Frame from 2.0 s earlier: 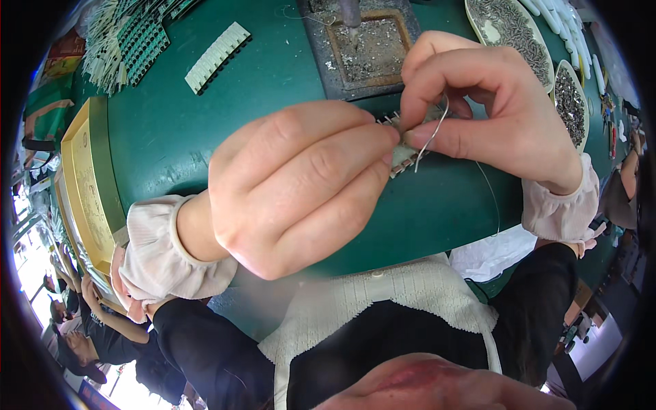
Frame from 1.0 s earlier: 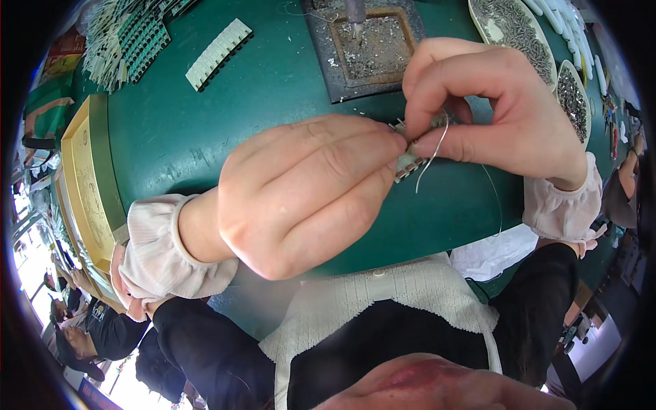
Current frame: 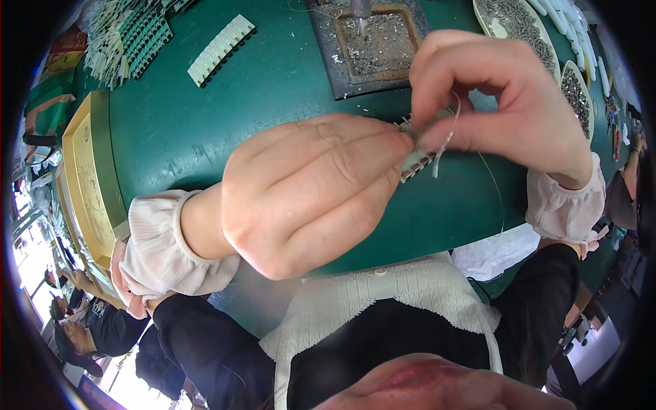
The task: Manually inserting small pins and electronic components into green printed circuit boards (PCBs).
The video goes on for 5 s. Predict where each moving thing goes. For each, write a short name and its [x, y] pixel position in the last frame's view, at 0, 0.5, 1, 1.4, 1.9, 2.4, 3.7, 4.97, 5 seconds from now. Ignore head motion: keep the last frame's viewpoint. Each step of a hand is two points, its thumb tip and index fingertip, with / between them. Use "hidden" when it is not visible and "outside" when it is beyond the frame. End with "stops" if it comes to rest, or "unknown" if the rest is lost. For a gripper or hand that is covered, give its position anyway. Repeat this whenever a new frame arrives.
green circuit board strip: [414, 152] [395, 66] [388, 53] [392, 52] [409, 124] [420, 124] [412, 124] [382, 122] [382, 120]
thin solder wire: [449, 135] [422, 41] [426, 35] [422, 33] [536, 100] [535, 106] [466, 127] [520, 150] [515, 150]
left hand: [362, 177]/[386, 157] [323, 49]/[330, 51] [314, 27]/[324, 31] [303, 35]/[308, 39] [352, 129]/[352, 116] [353, 144]/[385, 139] [349, 151]/[374, 132] [347, 176]/[375, 149] [351, 181]/[375, 152]
right hand: [434, 143]/[430, 116] [454, 64]/[453, 46] [460, 52]/[457, 35] [462, 51]/[456, 30] [513, 22]/[520, 20] [514, 19]/[514, 14] [441, 100]/[438, 83] [485, 25]/[487, 26] [473, 32]/[475, 34]

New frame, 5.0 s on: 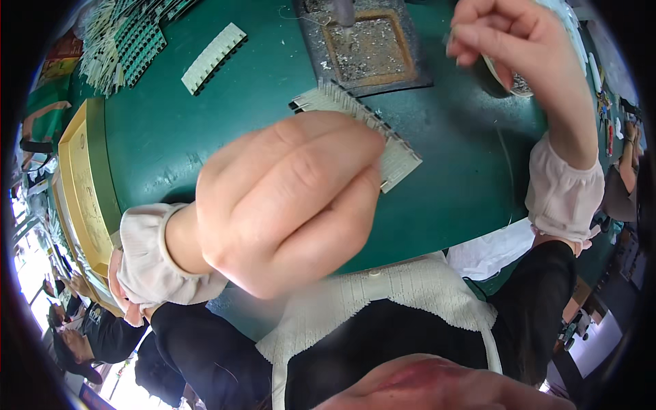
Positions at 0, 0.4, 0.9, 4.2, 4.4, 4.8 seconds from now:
green circuit board strip: [369, 126] [357, 119] [354, 119] [350, 106] [350, 96] [332, 109]
thin solder wire: [504, 149] [460, 135] [455, 138] hidden [361, 211] [388, 172]
small metal pin: hidden [403, 141] [394, 138] [322, 231] [322, 231] hidden
left hand: [341, 186]/[362, 158] [346, 184]/[367, 160] [351, 187]/[369, 149] [311, 66]/[304, 72] [316, 51]/[309, 58] [307, 66]/[293, 72]
right hand: [459, 34]/[461, 36] [416, 145]/[414, 127] [408, 143]/[408, 129] unknown

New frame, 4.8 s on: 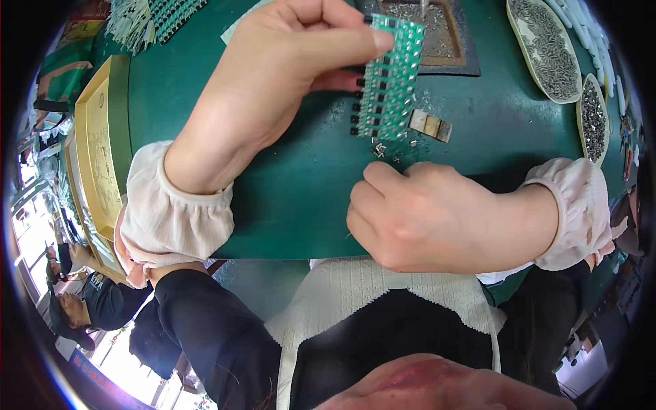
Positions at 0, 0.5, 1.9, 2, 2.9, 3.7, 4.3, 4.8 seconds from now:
green circuit board strip: [390, 78] [414, 102] [407, 101] [399, 89] [404, 83] [401, 90] [397, 87] [401, 76]
thin solder wire: [436, 150] [479, 98] [463, 44] [460, 35] [457, 19] [457, 14] [452, 27] [446, 19]
left hand: [370, 32]/[354, 36] [362, 147]/[392, 123] [383, 89]/[386, 69] [380, 57]/[378, 43] [386, 24]/[371, 23] [373, 42]/[361, 36] [389, 45]/[382, 43] [374, 28]/[364, 27]
right hand: [400, 224]/[401, 216] [480, 107]/[476, 85] [483, 72]/[487, 54] [485, 72]/[489, 54] [487, 63]/[492, 49] [485, 55]/[489, 43] [479, 41]/[479, 34] [470, 35]/[471, 24]

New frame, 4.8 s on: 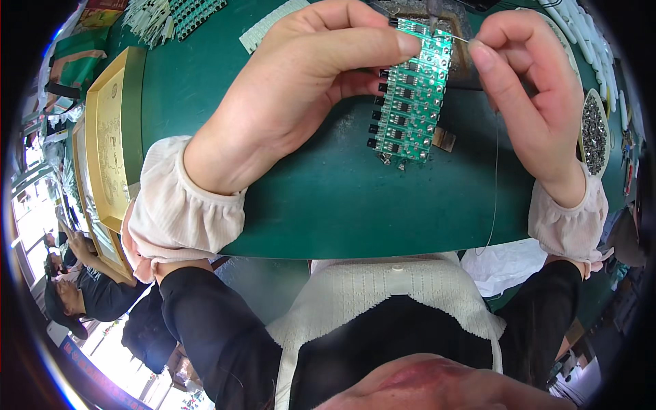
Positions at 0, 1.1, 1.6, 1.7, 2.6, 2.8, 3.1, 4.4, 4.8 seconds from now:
green circuit board strip: [413, 90] [414, 95] [415, 94] [414, 95] [181, 89] [146, 97] [119, 107] stops
thin solder wire: [458, 38] [459, 40] [459, 39] [460, 39] [439, 138] [439, 123] [447, 127] [451, 107] [447, 98]
small tan and metal connector jig: [443, 139] [443, 139] [443, 139] [443, 139] [443, 139] [443, 139] [430, 137] [423, 119] [414, 114]
left hand: [392, 44]/[383, 42] [396, 48]/[386, 44] [401, 36]/[392, 35] [402, 36]/[390, 34] [84, 128]/[76, 132] [119, 116]/[102, 111] [320, 100]/[325, 75] [409, 117]/[410, 101] [276, 33]/[265, 22]
right hand: [479, 55]/[481, 44] [475, 59]/[487, 50] [473, 59]/[484, 51] [471, 57]/[483, 48] [451, 174]/[454, 138] [452, 160]/[453, 125] [453, 149]/[447, 123] [440, 135]/[433, 108] [440, 131]/[433, 100]

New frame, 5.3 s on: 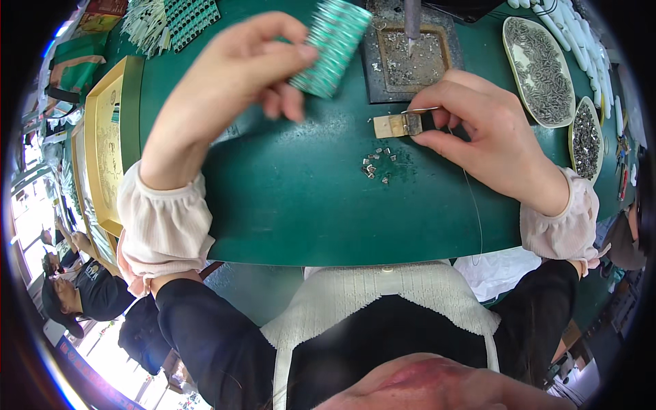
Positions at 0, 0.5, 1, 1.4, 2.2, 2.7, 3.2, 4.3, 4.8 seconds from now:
green circuit board strip: [332, 47] [381, 52] [385, 66] [386, 65] [390, 47] [396, 47] [392, 51] [394, 55] [392, 49]
thin solder wire: [424, 109] [441, 90] [439, 106] [440, 105] [431, 55] [431, 54] [420, 52] [457, 88] [464, 78]
small tan and metal connector jig: [398, 125] [415, 100] [419, 109] [420, 110] hidden hidden hidden hidden hidden
left hand: [304, 48]/[299, 42] [377, 76]/[370, 66] [382, 104]/[389, 68] [386, 105]/[394, 68] [372, 50]/[370, 10] [383, 46]/[374, 3] [372, 38]/outside [375, 57]/[372, 16] [374, 29]/outside
right hand: [426, 136]/[417, 106] [434, 113]/[428, 85] [433, 119]/[423, 92] [434, 120]/[424, 93] [445, 80]/[457, 74] [444, 73]/[455, 66] [429, 67]/[443, 58] [450, 107]/[441, 88] [451, 102]/[444, 84]

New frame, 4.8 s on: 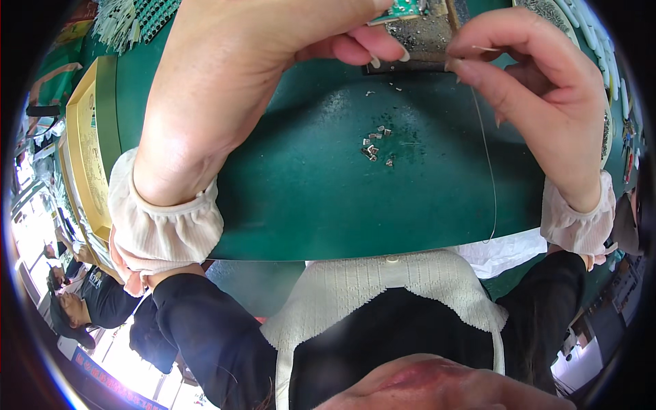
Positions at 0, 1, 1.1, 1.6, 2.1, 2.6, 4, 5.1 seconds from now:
green circuit board strip: [402, 8] [391, 7] [391, 8] outside outside outside [402, 22] [389, 7]
thin solder wire: [486, 48] [420, 112] [418, 117] [438, 21] [434, 17] [425, 129] [481, 78] [473, 42]
left hand: outside [369, 10]/outside [375, 5]/outside [369, 9]/outside outside [383, 15]/outside [382, 58]/[401, 22] [384, 30]/outside
right hand: [470, 75]/[463, 54] [443, 108]/[431, 92] [439, 117]/[428, 104] [459, 37]/[462, 39] [451, 35]/[460, 38] [439, 152]/[442, 131] [466, 75]/[458, 59] [449, 30]/outside

